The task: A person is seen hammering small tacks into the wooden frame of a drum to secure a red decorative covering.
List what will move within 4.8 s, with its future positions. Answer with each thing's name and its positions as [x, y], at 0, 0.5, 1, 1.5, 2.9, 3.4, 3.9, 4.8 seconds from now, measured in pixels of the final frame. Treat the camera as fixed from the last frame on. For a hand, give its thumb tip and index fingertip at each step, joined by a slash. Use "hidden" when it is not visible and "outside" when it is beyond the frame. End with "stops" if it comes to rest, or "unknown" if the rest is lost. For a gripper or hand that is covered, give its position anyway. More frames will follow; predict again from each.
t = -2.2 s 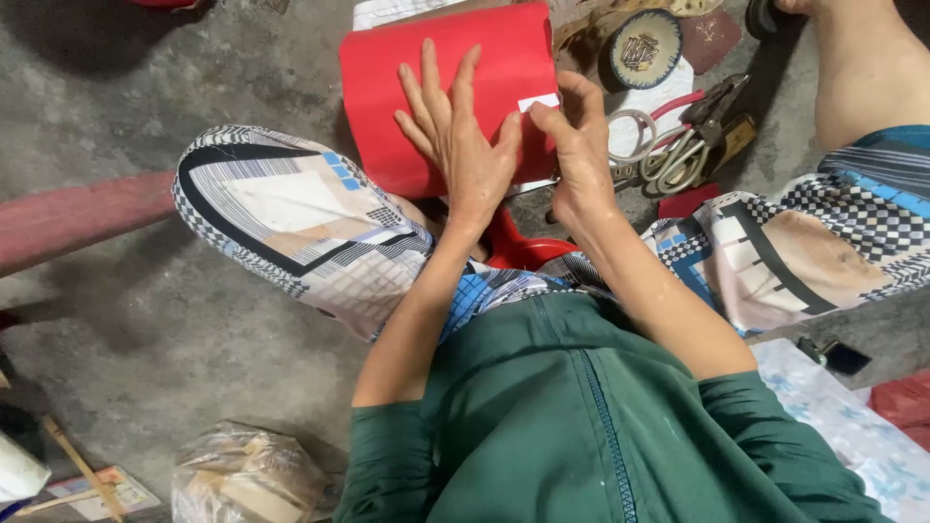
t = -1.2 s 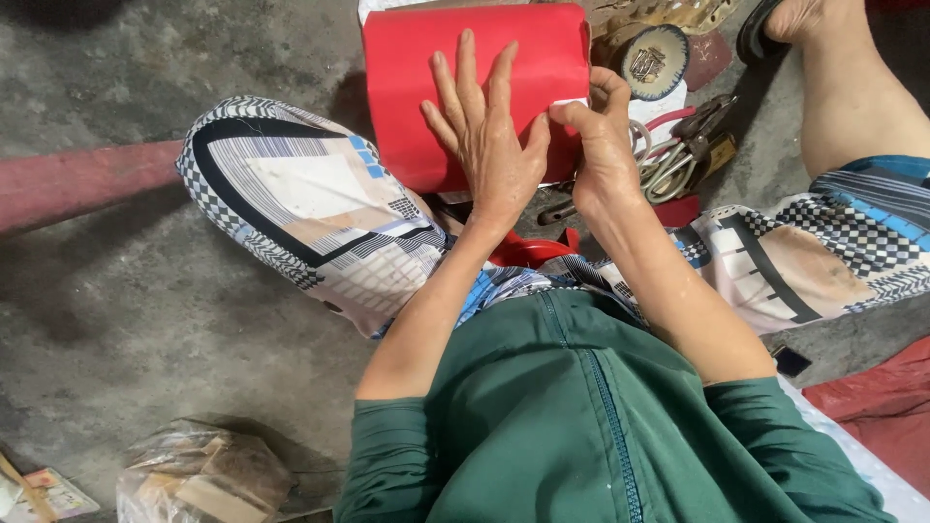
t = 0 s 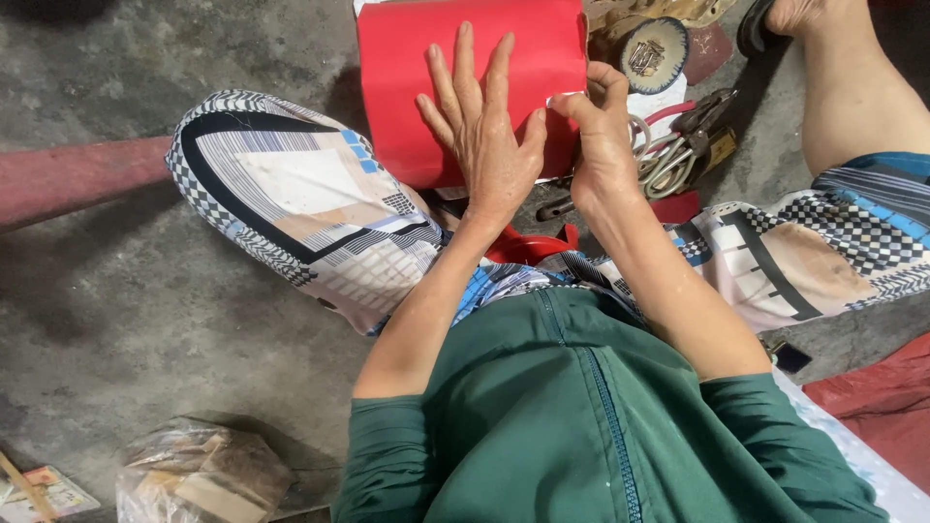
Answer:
left hand: [535, 122]/[509, 42] [535, 121]/[509, 41] [535, 120]/[509, 40] [545, 115]/[507, 38] [532, 100]/[505, 32] [543, 88]/[502, 35] [537, 92]/[505, 33] [547, 94]/[506, 37]
right hand: [562, 105]/[581, 72] [565, 114]/[582, 72] [568, 117]/[582, 73] [567, 101]/[579, 72] [558, 79]/[565, 83] [586, 94]/[587, 100] [563, 74]/[566, 87] [571, 81]/[577, 94]

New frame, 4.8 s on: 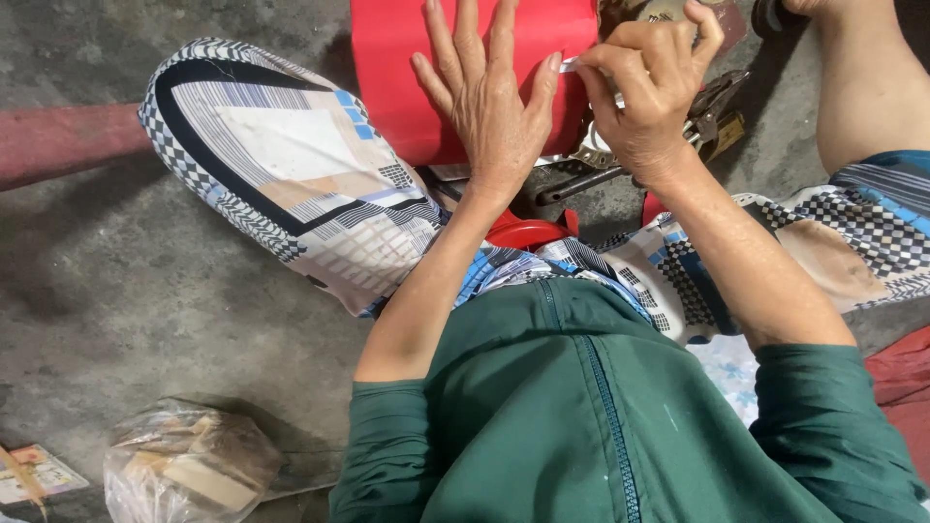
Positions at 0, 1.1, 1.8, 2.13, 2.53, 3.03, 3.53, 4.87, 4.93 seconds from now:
red-covered drum: [474, 67] [475, 67] [470, 66] [473, 68] [472, 68] [463, 73] [456, 77] [460, 63] [462, 62]
left hand: [556, 62]/outside [554, 57]/outside [560, 76]/[556, 81] [565, 69]/[548, 77] [557, 45]/[544, 22] unknown
right hand: [581, 45]/[587, 58] [561, 61]/[578, 68] [593, 99]/[599, 87] [583, 70]/[595, 72] [582, 56]/[584, 65] [575, 50]/[578, 62] [582, 66]/[577, 78] [620, 80]/[631, 81] [623, 76]/[634, 76]

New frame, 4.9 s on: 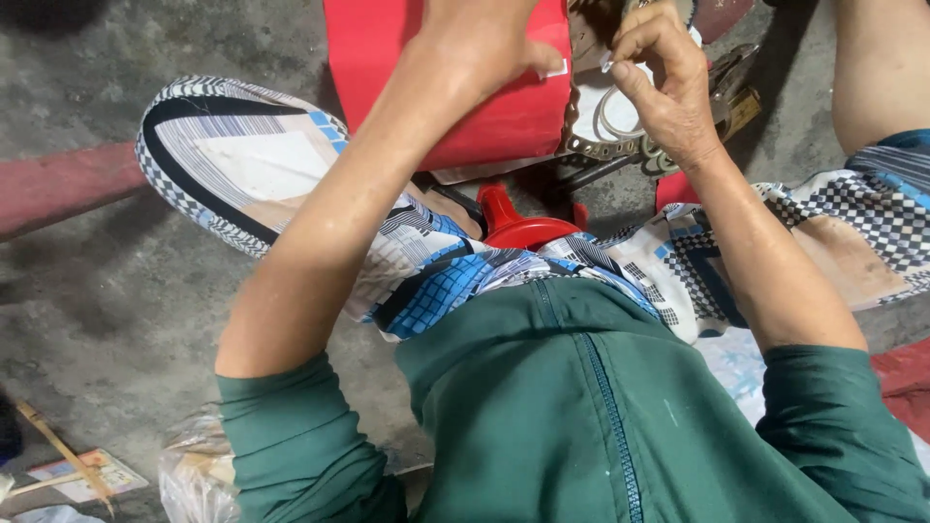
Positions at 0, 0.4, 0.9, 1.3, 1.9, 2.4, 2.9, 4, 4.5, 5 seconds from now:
red-covered drum: [448, 73] [448, 71] [446, 68] [449, 70] [446, 75] [443, 70] [465, 60] stops
white tape backing strip: [557, 68] [557, 68] [557, 68] [542, 65] [541, 69] [551, 65] [566, 61] hidden [526, 70] [517, 85]
left hand: [550, 49]/[530, 7] [528, 60]/[506, 27] [516, 49]/[496, 27] [507, 35]/[508, 23] [505, 30]/[505, 21] [537, 56]/[530, 52] [544, 62]/[549, 67] [550, 42]/[566, 33] [512, 59]/[514, 67] [508, 84]/[513, 91]
right hand: [605, 67]/[617, 65] [635, 64]/[647, 53] [630, 67]/[625, 59] [541, 59]/[555, 52] [530, 65]/[549, 68] [655, 55]/[650, 70] [578, 94]/[587, 83] [570, 93]/[577, 83] stops

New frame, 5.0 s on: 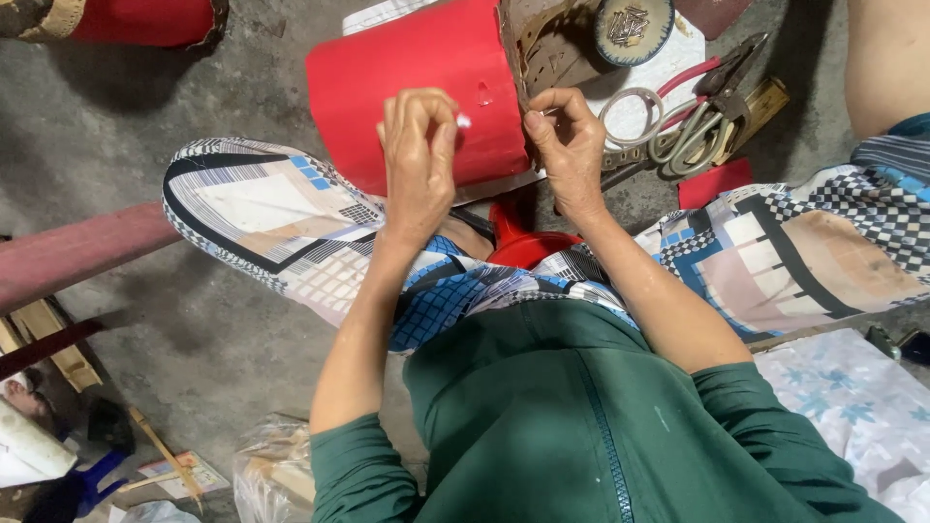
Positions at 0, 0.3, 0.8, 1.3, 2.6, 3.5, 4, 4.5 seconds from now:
white tape backing strip: [462, 121] [490, 144] [528, 178] [528, 178] hidden hidden hidden hidden
perforated brown leather strip: [561, 156] [561, 156] [561, 156] [561, 156] [561, 156] [553, 161] [542, 166] [533, 174]
left hand: [450, 122]/[457, 127] [542, 229]/[537, 225] [518, 144]/[501, 95] [513, 147]/[479, 87] [481, 115]/[467, 74] [480, 110]/[463, 71] [471, 62]/[449, 26] [473, 56]/[449, 21]
right hand: [523, 119]/[532, 106] [584, 115]/[589, 101] [590, 143]/[586, 126] [586, 142]/[584, 134] [619, 118]/[623, 98] [564, 169]/[589, 178] [556, 168]/[553, 146] [557, 206]/[567, 155]

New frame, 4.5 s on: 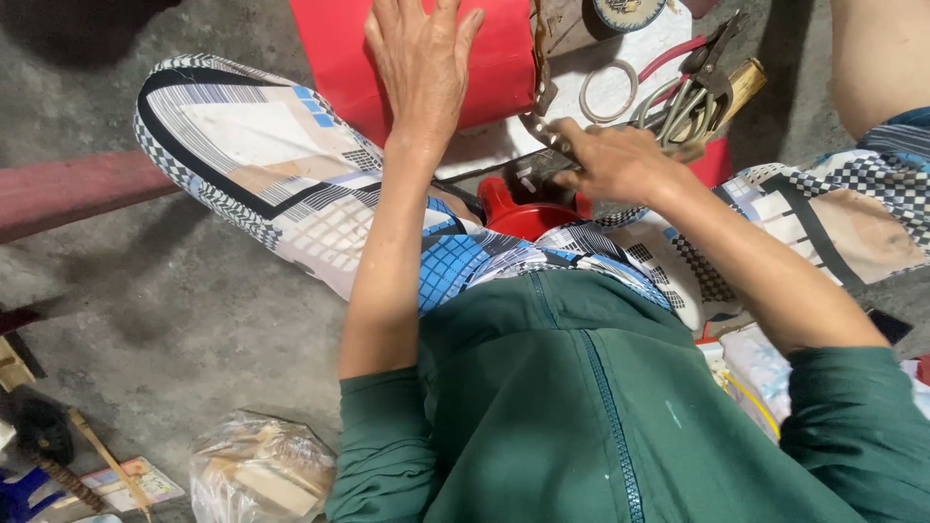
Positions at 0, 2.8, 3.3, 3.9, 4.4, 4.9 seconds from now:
perforated brown leather strip: [545, 131] [497, 48] [501, 60] [511, 64] [532, 66] [531, 43]
left hand: [480, 9]/outside [486, 35]/outside [481, 50]/[471, 0] [497, 16]/outside [518, 67]/[511, 60] [526, 51]/[506, 55]
right hand: [555, 181]/[566, 129] outside [508, 4]/outside [541, 21]/outside [530, 46]/[549, 7] [533, 61]/[551, 47]

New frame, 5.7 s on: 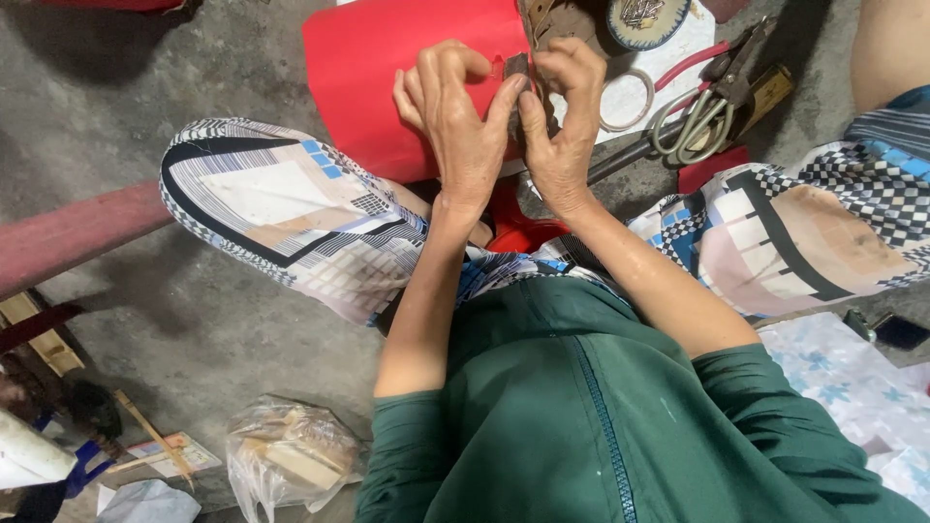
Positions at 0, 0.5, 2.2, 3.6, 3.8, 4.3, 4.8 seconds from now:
red-covered drum: [418, 84] [417, 91] [430, 67] [535, 25] [548, 19] [517, 39] [490, 48]
perforated brown leather strip: [517, 96] [509, 101] [522, 89] [522, 109] [521, 115] [502, 139] [481, 144]
left hand: [523, 76]/[488, 72] [494, 60]/[489, 62] [513, 21]/outside [504, 35]/outside [492, 52]/outside [447, 104]/outside [404, 89]/[373, 31]
right hand: [518, 91]/[540, 56] [511, 96]/[508, 80] [560, 137]/[545, 139] [695, 16]/[631, 11] outside outside/[634, 8] outside

